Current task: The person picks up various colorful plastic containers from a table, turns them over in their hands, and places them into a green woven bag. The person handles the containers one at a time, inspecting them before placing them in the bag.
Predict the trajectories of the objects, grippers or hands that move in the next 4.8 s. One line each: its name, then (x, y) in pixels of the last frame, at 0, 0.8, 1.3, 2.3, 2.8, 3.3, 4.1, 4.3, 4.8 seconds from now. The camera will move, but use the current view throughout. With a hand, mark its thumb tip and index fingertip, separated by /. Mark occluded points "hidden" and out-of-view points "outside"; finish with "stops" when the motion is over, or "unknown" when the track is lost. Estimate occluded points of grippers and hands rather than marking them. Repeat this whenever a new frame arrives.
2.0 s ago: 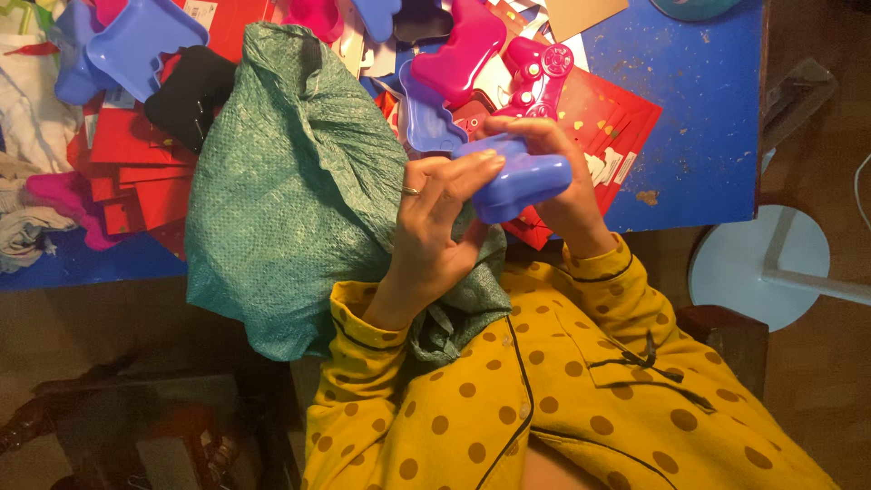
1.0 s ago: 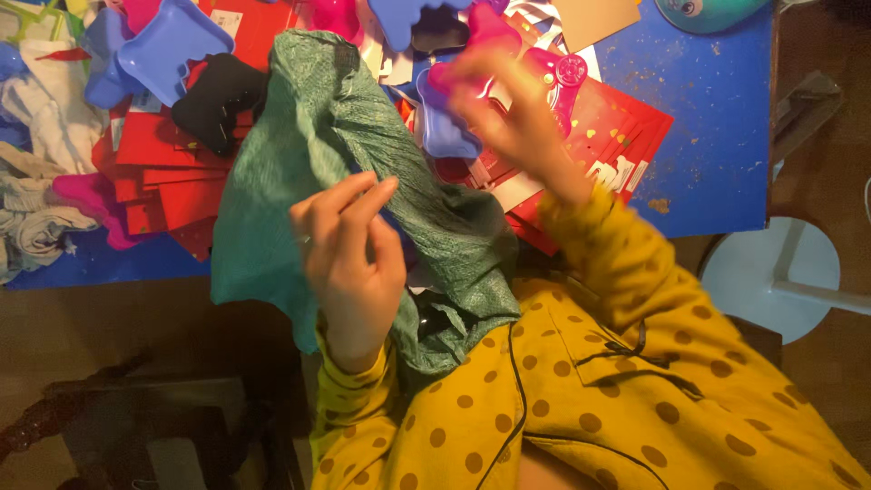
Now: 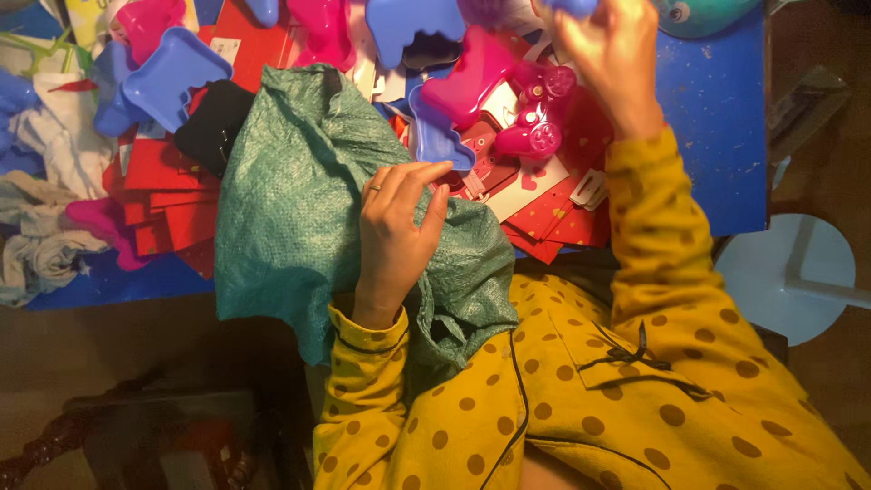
green woven bag: (327, 211) (327, 211) (327, 211) (354, 214) (362, 213) (350, 209) (310, 202) stops
blue controller-shaped container: hidden (476, 176) (490, 189) (527, 117) (372, 244) hidden hidden hidden hidden
blue controller-shaped container: (411, 23) (411, 23) (411, 23) (411, 23) (411, 23) (413, 37) (422, 103) (441, 153) (448, 189)
left hand: (445, 188)/(445, 160) (477, 206)/(438, 152) (487, 220)/(463, 156) (360, 208)/(337, 154) (335, 213)/(328, 182) (386, 176)/(373, 151) (426, 170)/(381, 116) (477, 223)/(366, 106) (433, 163)/(420, 125)

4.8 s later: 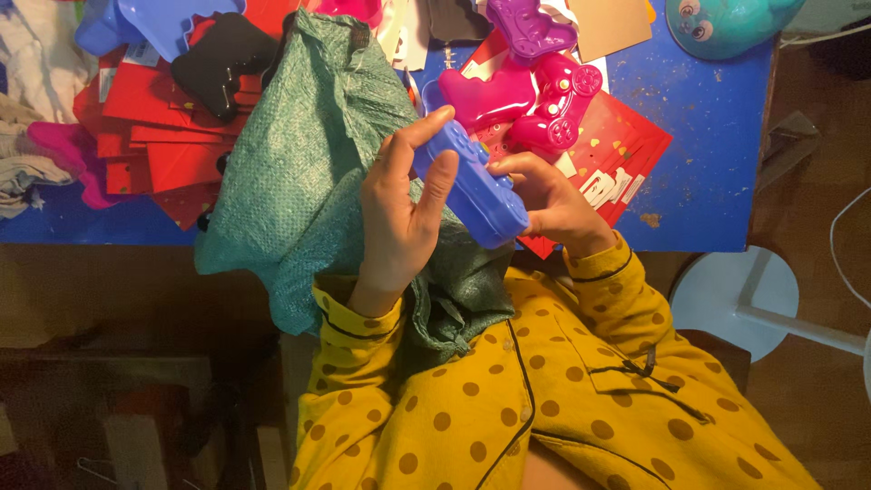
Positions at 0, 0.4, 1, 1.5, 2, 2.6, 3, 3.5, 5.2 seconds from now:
green woven bag: (320, 177) (320, 177) (320, 177) (320, 177) (320, 177) (363, 182) (360, 184) (333, 186) (333, 186)
blue controller-shaped container: (472, 184) (483, 186) (500, 145) (500, 146) (518, 172) (473, 138) (364, 212) hidden hidden
pink container half: (348, 10) (348, 10) (348, 10) (348, 10) (348, 10) (348, 10) (348, 10) (348, 10) (429, 23)
left hand: (454, 155)/(443, 115) (475, 170)/(452, 115) (496, 196)/(443, 95) (485, 194)/(442, 98) (470, 190)/(489, 134) (342, 191)/(330, 136) (333, 191)/(333, 138) (464, 179)/(456, 136) (449, 183)/(409, 84)
right hand: (526, 230)/(495, 171) (533, 228)/(501, 168) (508, 223)/(525, 161) (507, 222)/(553, 174) (528, 208)/(563, 152) (493, 190)/(512, 152) (464, 139)/(434, 119) (441, 22)/outside outside

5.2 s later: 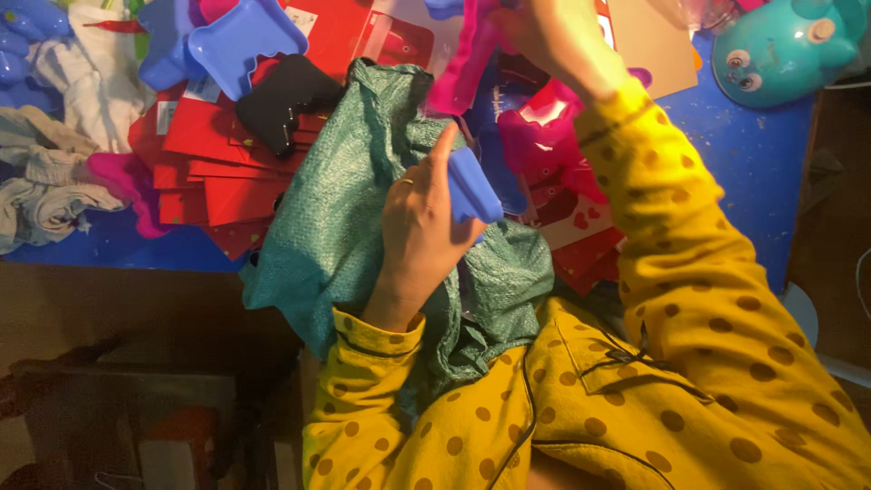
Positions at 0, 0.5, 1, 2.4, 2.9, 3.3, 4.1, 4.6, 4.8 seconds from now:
plain blue container half: (471, 186) (456, 207) (485, 227) (510, 233) (567, 284) (583, 237) (525, 206) (539, 213) (542, 214)
blue container half with buttons: (445, 7) (532, 110) (651, 109) (571, 218) (542, 218) (619, 194) (587, 205) (571, 217) (572, 219)
pink container half: (467, 61) (577, 86) stops
left hand: (482, 216)/(450, 122) (493, 218)/(444, 130) (508, 248)/(504, 196) (553, 257)/(522, 173) (557, 266)/(593, 262) (544, 292)/(595, 218) (523, 244)/(507, 168) (540, 261)/(522, 185) (541, 262)/(526, 183)
right hand: (491, 17)/(501, 4) (562, 130)/(570, 111) (702, 135)/(689, 125) (564, 247)/(581, 175) (566, 223)/(519, 188) (604, 215)/(619, 144) (583, 254)/(602, 161) (558, 275)/(579, 182) (556, 277)/(577, 185)

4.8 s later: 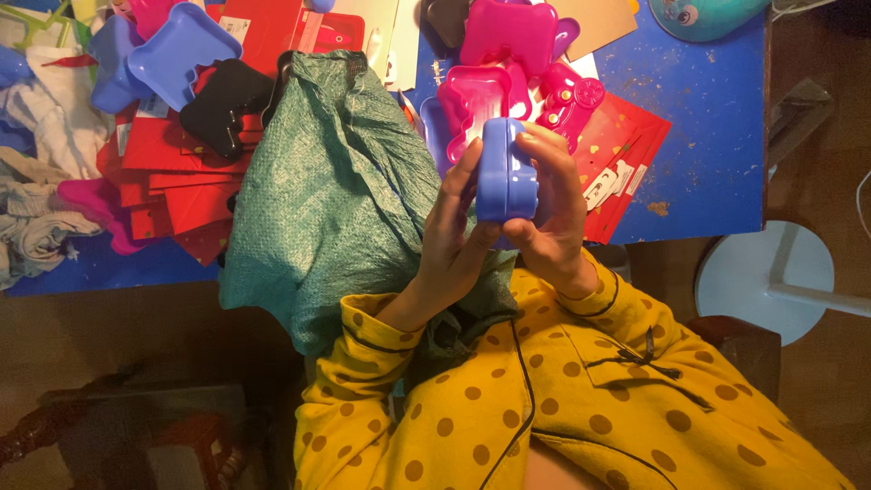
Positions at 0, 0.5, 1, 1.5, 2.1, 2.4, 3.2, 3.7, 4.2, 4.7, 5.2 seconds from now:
plain blue container half: (493, 173) (507, 191) (500, 197) (499, 201) (475, 178) (474, 182) (470, 186) (473, 184) (460, 191) (468, 194) (466, 198)
blue container half with buttons: (521, 173) (535, 191) (527, 198) (525, 196) (495, 173) (500, 177) (496, 179) (499, 179) (487, 191) (491, 195) (487, 198)
left hand: (497, 221)/(473, 145) (511, 235)/(485, 162) (504, 248)/(476, 167) (460, 257)/(472, 156) (464, 194)/(452, 142) (498, 208)/(457, 140) (502, 203)/(464, 128) (502, 208)/(457, 129) (446, 174)/(476, 146) (456, 179)/(486, 148) (461, 184)/(468, 137)
right hand: (511, 233)/(522, 138) (535, 233)/(523, 147) (548, 220)/(514, 143) (562, 208)/(517, 131) (503, 154)/(479, 127) (523, 156)/(482, 132) (542, 165)/(536, 164) (510, 206)/(519, 202) (469, 269)/(495, 149) (473, 267)/(494, 150) (471, 278)/(488, 135)

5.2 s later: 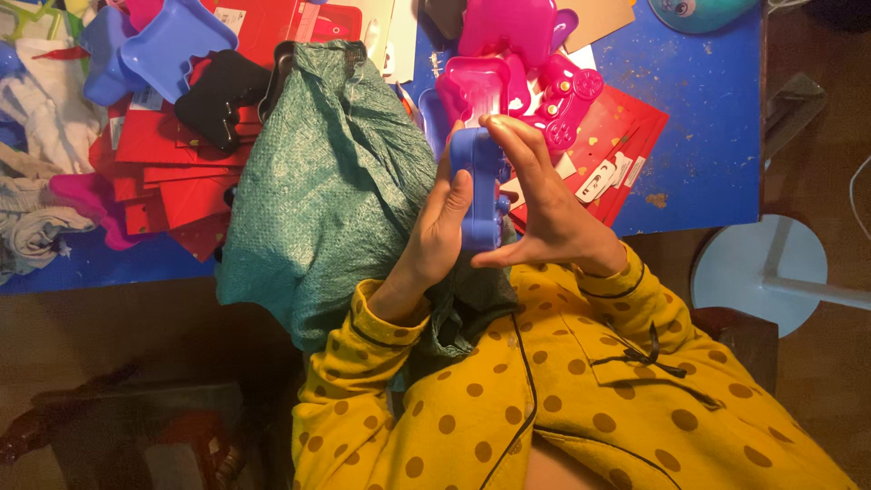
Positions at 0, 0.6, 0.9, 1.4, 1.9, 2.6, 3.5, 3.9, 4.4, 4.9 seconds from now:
plain blue container half: (467, 188) (469, 195) (464, 184) (494, 171) (493, 177) (489, 175) (481, 174) (468, 174) (488, 170) (558, 192)
blue container half with buttons: (489, 188) (489, 195) (482, 184) (502, 182) (494, 198) (488, 194) (480, 192) (467, 194) (489, 184) (557, 184)
left hand: (462, 173)/(469, 125) (456, 176)/(468, 124) (496, 203)/(466, 118) (500, 208)/(486, 146) (503, 214)/(475, 153) (470, 227)/(448, 154) (465, 204)/(440, 168) (444, 189)/(438, 151) (462, 189)/(458, 157) (501, 221)/(486, 162)
right hand: (472, 269)/(491, 123) (458, 268)/(489, 129) (452, 265)/(494, 118) (532, 164)/(523, 120) (503, 214)/(518, 154) (508, 217)/(527, 151) (543, 211)/(518, 163) (511, 217)/(519, 151) (511, 191)/(527, 138) (571, 164)/(578, 130)

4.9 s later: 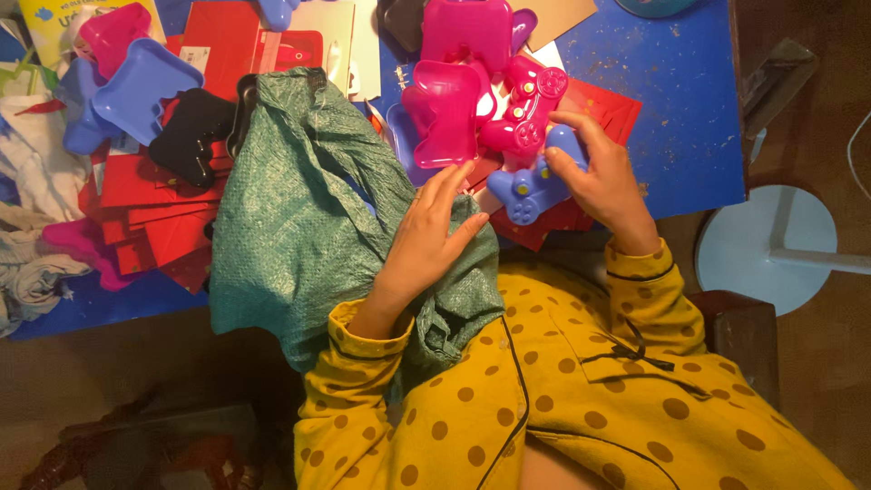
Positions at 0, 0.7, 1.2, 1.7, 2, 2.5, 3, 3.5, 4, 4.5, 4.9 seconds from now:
plain blue container half: (538, 182) (498, 164) stops
blue container half with buttons: (536, 174) (508, 165) stops
purple container half: (521, 26) (521, 26) (521, 26) (478, 14) (478, 8) (429, 97) (398, 126) (397, 127) (409, 125) (97, 190) (39, 218)
pink controller-shaped container with buttons: (525, 106) (518, 98) (500, 80) stops
left hand: (485, 217)/(464, 159) (486, 224)/(474, 176) (493, 226)/(487, 181) (491, 229)/(486, 184) (493, 217)/(487, 174) (454, 160)/(389, 105) (413, 147)/(395, 123) (434, 156)/(421, 141) (450, 164)/(433, 127) (317, 199)/(269, 153) (154, 190)/(117, 185)
right hand: (550, 152)/(554, 117) (501, 145)/(543, 76) (495, 87)/(518, 10) (530, 37)/outside (488, 54)/(490, 29) (513, 86)/(505, 92) (499, 97)/(474, 90) (491, 87)/(474, 36) (463, 91)/(468, 14) (285, 125)/(259, 24) (228, 156)/(193, 73)

